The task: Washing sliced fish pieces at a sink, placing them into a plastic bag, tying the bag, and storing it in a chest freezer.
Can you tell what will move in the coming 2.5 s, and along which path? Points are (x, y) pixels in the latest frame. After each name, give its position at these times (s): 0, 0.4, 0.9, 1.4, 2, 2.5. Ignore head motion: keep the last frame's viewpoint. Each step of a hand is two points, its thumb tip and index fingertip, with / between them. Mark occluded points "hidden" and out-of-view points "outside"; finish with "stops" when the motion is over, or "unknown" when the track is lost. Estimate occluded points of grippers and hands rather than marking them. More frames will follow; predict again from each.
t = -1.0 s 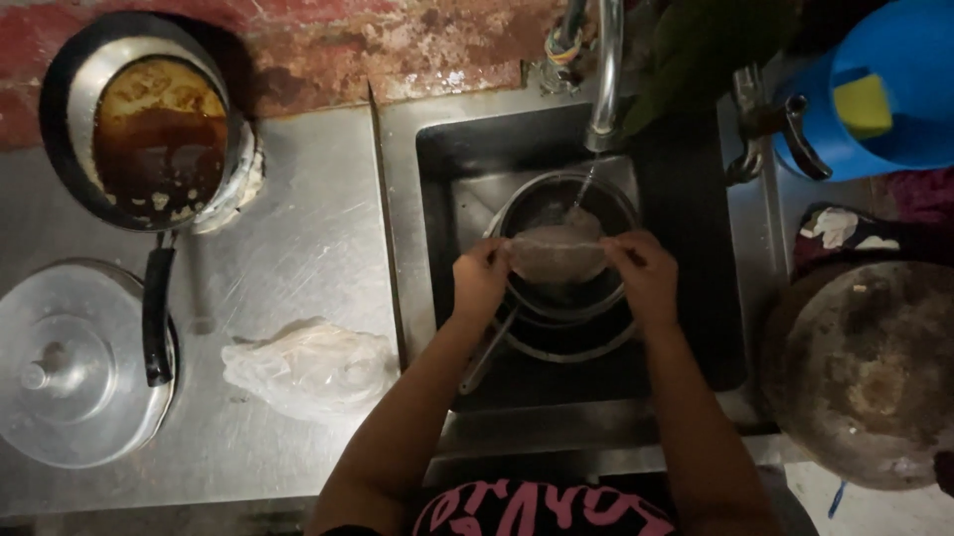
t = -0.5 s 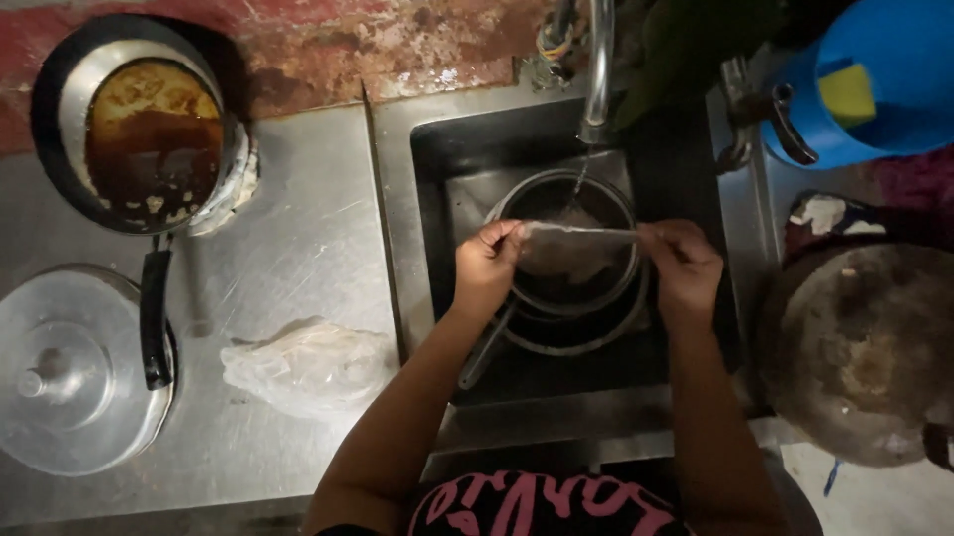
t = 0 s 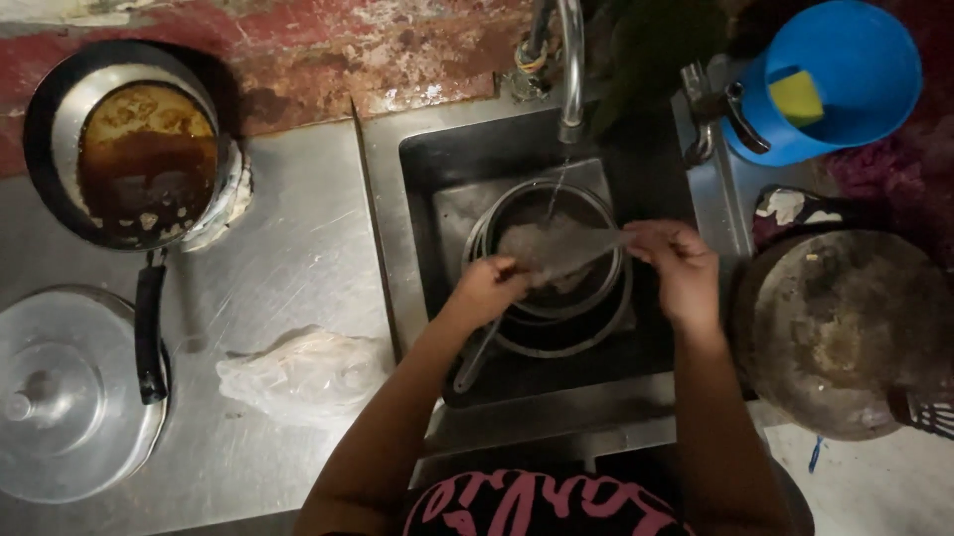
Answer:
small clear plastic bag: (569, 253) (562, 281) (491, 227) (504, 235) (559, 207) (560, 220)
metal faucet handle: (535, 83) (535, 83) (545, 86) (527, 103) stops
left hand: (529, 272)/(529, 262) (557, 224)/(554, 253) (485, 242)/(489, 218) (487, 245)/(494, 216) (551, 195)/(547, 194) (471, 188)/(477, 193)
right hand: (648, 232)/(640, 233) (511, 392)/(525, 390) (522, 146)/(547, 82) (516, 206)/(520, 207) (574, 185)/(572, 178) (580, 224)/(579, 196)

